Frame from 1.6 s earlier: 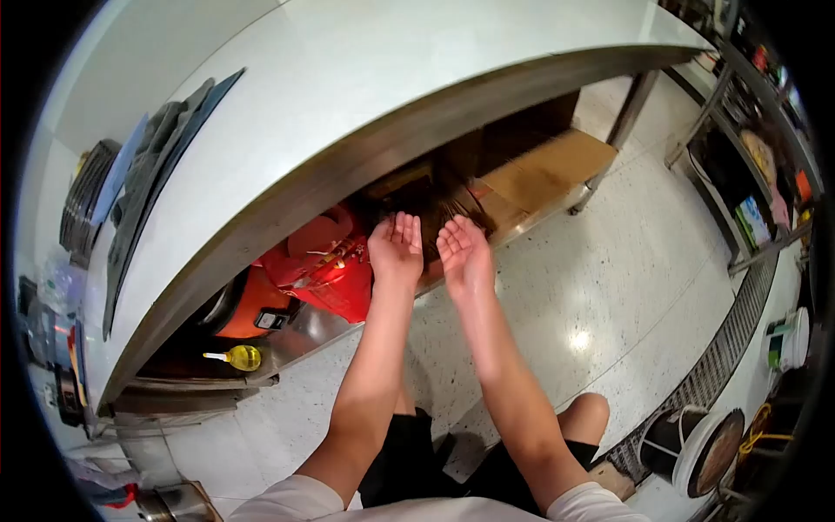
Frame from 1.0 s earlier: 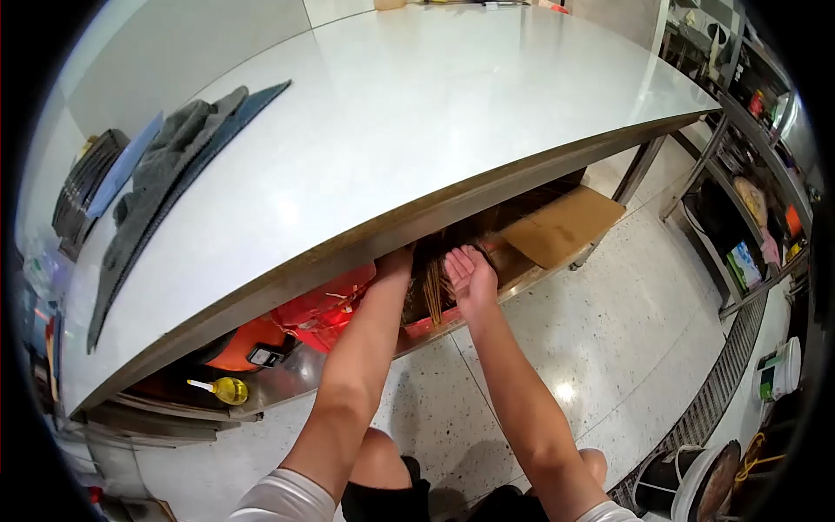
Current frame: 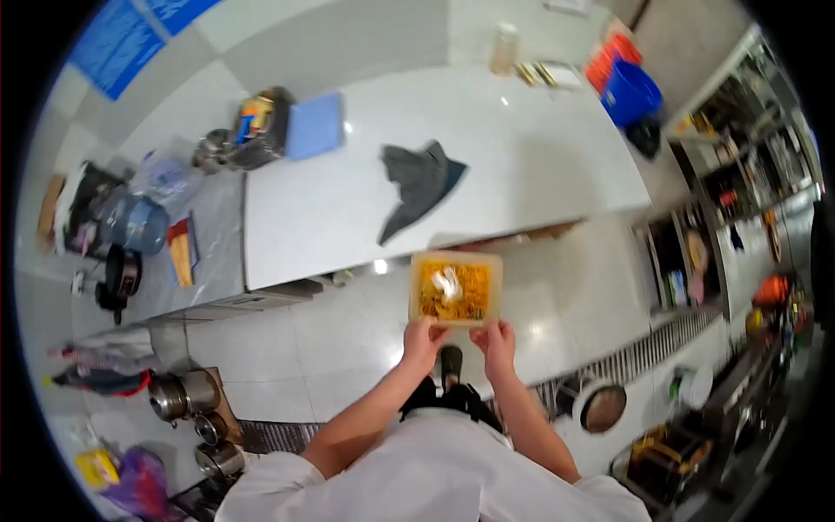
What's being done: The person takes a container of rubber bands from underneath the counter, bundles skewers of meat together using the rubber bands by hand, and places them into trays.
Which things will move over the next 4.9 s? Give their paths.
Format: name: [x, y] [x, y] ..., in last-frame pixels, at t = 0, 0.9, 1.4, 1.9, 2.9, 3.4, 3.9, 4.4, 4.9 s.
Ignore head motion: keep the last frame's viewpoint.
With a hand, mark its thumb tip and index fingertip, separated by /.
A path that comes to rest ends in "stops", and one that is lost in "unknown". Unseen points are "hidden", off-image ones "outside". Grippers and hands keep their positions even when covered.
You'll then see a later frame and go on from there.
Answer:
plastic container of rubber bands: [455, 290] [222, 260] [215, 239] [222, 235] [211, 234] stops
bunch of meat skewers: hidden hidden hidden hidden [180, 243] [178, 246] [139, 233] [124, 226] [124, 225]
left hand: [432, 320]/[435, 314] [206, 287]/[211, 287] [189, 261]/[196, 264] [194, 252]/[196, 249] [188, 260]/[187, 264] [177, 259]/[178, 262] [138, 247]/[141, 245] [129, 243]/[130, 238] [128, 242]/[130, 237]
right hand: [489, 324]/[489, 321] [230, 267]/[238, 270] [218, 245]/[232, 245] [208, 236]/[210, 235] [193, 230]/[195, 227] [173, 251]/[175, 248] [141, 240]/[144, 240] [125, 235]/[127, 235] [125, 232]/[127, 233]

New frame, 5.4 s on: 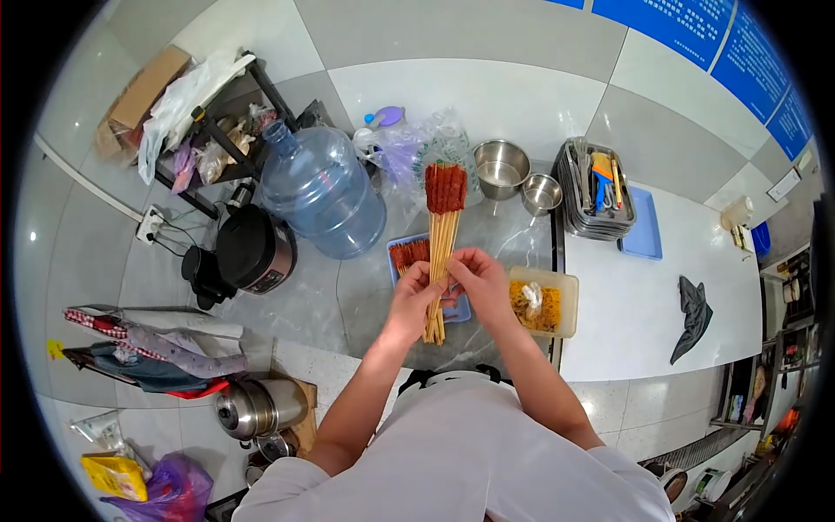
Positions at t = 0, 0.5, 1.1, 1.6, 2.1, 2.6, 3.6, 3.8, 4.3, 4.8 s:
bunch of meat skewers: [441, 245] [441, 244] [445, 247] [447, 248] [469, 238] [478, 238] [474, 241] [474, 241] stops
right hand: [454, 260]/[451, 262] [451, 260]/[450, 262] [454, 259]/[450, 259] [455, 258]/[455, 261] [464, 251]/[463, 253] [469, 253]/[468, 255] [461, 247]/[460, 250] [460, 247]/[458, 251] stops

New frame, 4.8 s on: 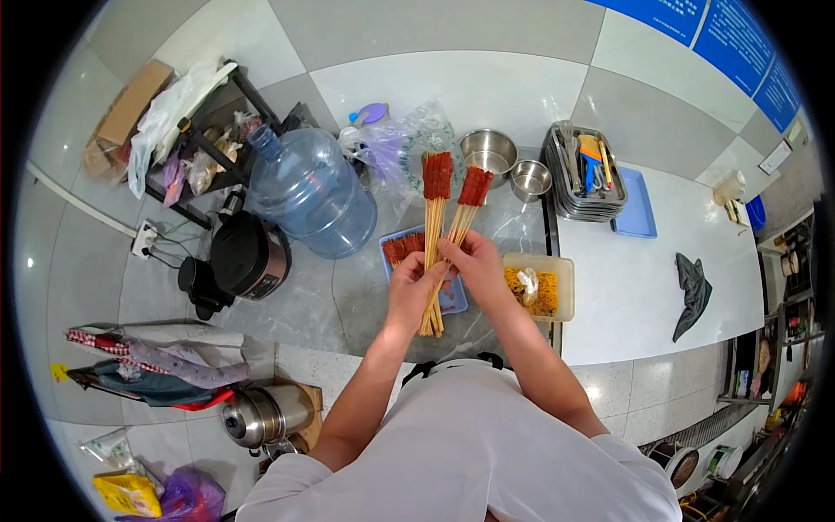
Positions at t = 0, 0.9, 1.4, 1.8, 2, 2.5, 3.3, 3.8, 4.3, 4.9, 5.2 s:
bunch of meat skewers: [458, 232] [467, 234] [472, 237] [461, 232] [460, 234] [462, 232] [456, 232] [458, 232] [460, 234] [469, 236] [479, 224]
left hand: [435, 261]/[443, 260] [434, 261]/[443, 257] [439, 259]/[444, 257] [431, 256]/[439, 254] [428, 257]/[436, 252] [437, 254]/[443, 252] [431, 251]/[440, 253] [432, 253]/[442, 254] [437, 257]/[443, 260] [445, 260]/[448, 263] [451, 266]/[456, 273]
right hand: [447, 241]/[444, 244] [448, 235]/[446, 239] [453, 235]/[452, 239] [450, 234]/[448, 236] [446, 235]/[444, 236] [448, 238]/[446, 240] [444, 233]/[441, 237] [447, 235]/[443, 240] [447, 237]/[444, 238] [456, 229]/[457, 248] [474, 207]/[468, 235]

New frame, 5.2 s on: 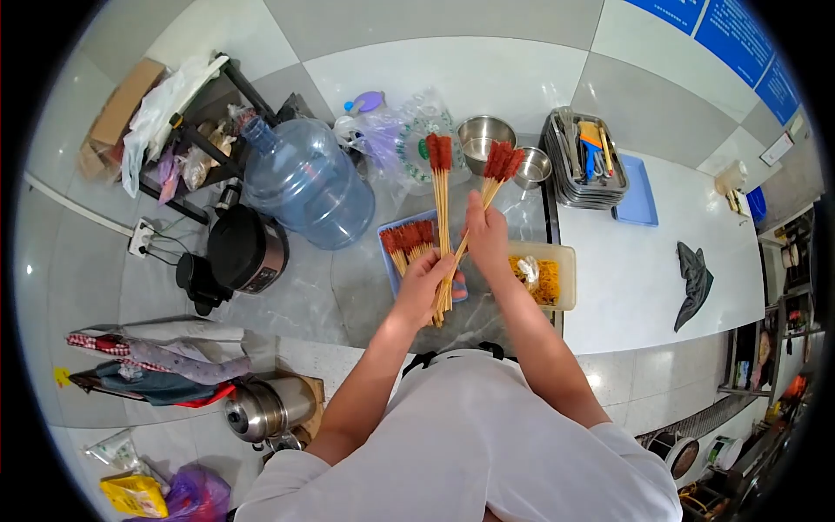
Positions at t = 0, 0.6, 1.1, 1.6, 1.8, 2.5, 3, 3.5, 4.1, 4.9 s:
bunch of meat skewers: [479, 213] [467, 201] [477, 206] [479, 195] [506, 171] [452, 234] [444, 256] [458, 266] [492, 227] [494, 228]
bunch of meat skewers: [442, 218] [441, 211] [435, 205] [426, 214] [419, 234] [426, 259] [427, 264] [442, 268] [441, 257] [441, 257]
left hand: [450, 256]/[456, 263] [440, 243]/[446, 253] [449, 242]/[448, 248] [442, 248]/[437, 255] [426, 259]/[430, 263] [437, 267]/[437, 265] [441, 308]/[445, 314] [449, 316]/[451, 318] [457, 275]/[481, 271] [496, 283]/[500, 273]
right hand: [474, 195]/[468, 223] [459, 187]/[457, 216] [464, 209]/[463, 227] [474, 188]/[472, 204] [499, 164]/[498, 181] [437, 244]/[438, 254] [437, 266]/[439, 277] [450, 271]/[451, 287] [497, 229]/[474, 241] [499, 251]/[492, 261]

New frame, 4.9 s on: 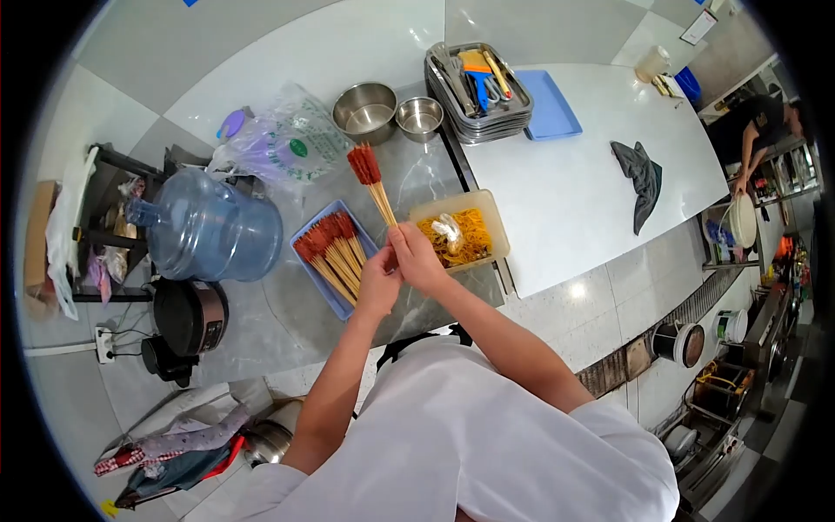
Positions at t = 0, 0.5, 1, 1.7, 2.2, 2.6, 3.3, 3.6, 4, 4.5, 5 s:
bunch of meat skewers: [384, 206] [370, 230] [382, 233] [420, 215] [424, 206] [439, 207] [452, 185] [454, 198] [448, 200] [455, 186] [401, 193]
yellow rubber band: hidden hidden [474, 221] [461, 228] [467, 215] [506, 198] [490, 201] [482, 209] [476, 209] [493, 194] [477, 201]
left hand: [407, 262]/[409, 249] [399, 264]/[401, 259] [403, 254]/[405, 259] [453, 231]/[452, 233] [457, 218]/[457, 221] [461, 219]/[472, 224] [486, 201]/[491, 197] [478, 210]/[485, 202] [470, 209]/[482, 200] [474, 195]/[486, 197] [435, 197]/[455, 192]
right hand: [394, 231]/[393, 243] [477, 224]/[478, 224] [474, 221]/[477, 219] [469, 218]/[468, 226] [473, 201]/[471, 210] [502, 187]/[508, 190] [491, 195]/[488, 199] [485, 196]/[484, 205] [479, 202]/[481, 211] [516, 161]/[512, 176] [487, 164]/[471, 187]

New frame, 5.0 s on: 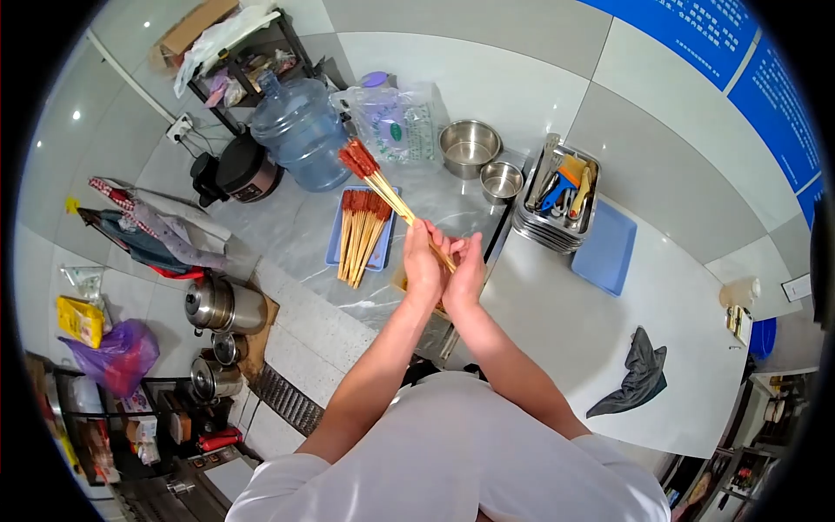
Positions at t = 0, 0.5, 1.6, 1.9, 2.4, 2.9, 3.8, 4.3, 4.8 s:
bunch of meat skewers: [397, 204] [369, 209] [399, 235] [407, 234] [444, 232] [477, 257] [611, 300] [618, 267] [612, 270]
empty blue plastic tray: [604, 248] [604, 248] [604, 248] [604, 248] [604, 248] [608, 247] [633, 256] [623, 247] [635, 250]
yellow rubber band: [444, 253] [431, 232] [443, 251] [465, 257] hidden hidden hidden hidden hidden
left hand: [411, 223]/[428, 232] [406, 213]/[412, 212] [418, 233]/[427, 236] [431, 236]/[441, 241] [470, 251]/[475, 255] [494, 286]/[496, 293] [605, 330]/[598, 334] [618, 298]/[610, 303] [612, 300]/[606, 306]
right hand: [478, 237]/[455, 244] [486, 223]/[463, 225] [472, 234]/[454, 246] [493, 237]/[487, 252] [500, 257]/[491, 260] [620, 283]/[621, 286] [608, 335]/[602, 329] [626, 290]/[628, 292] [640, 293]/[639, 294]

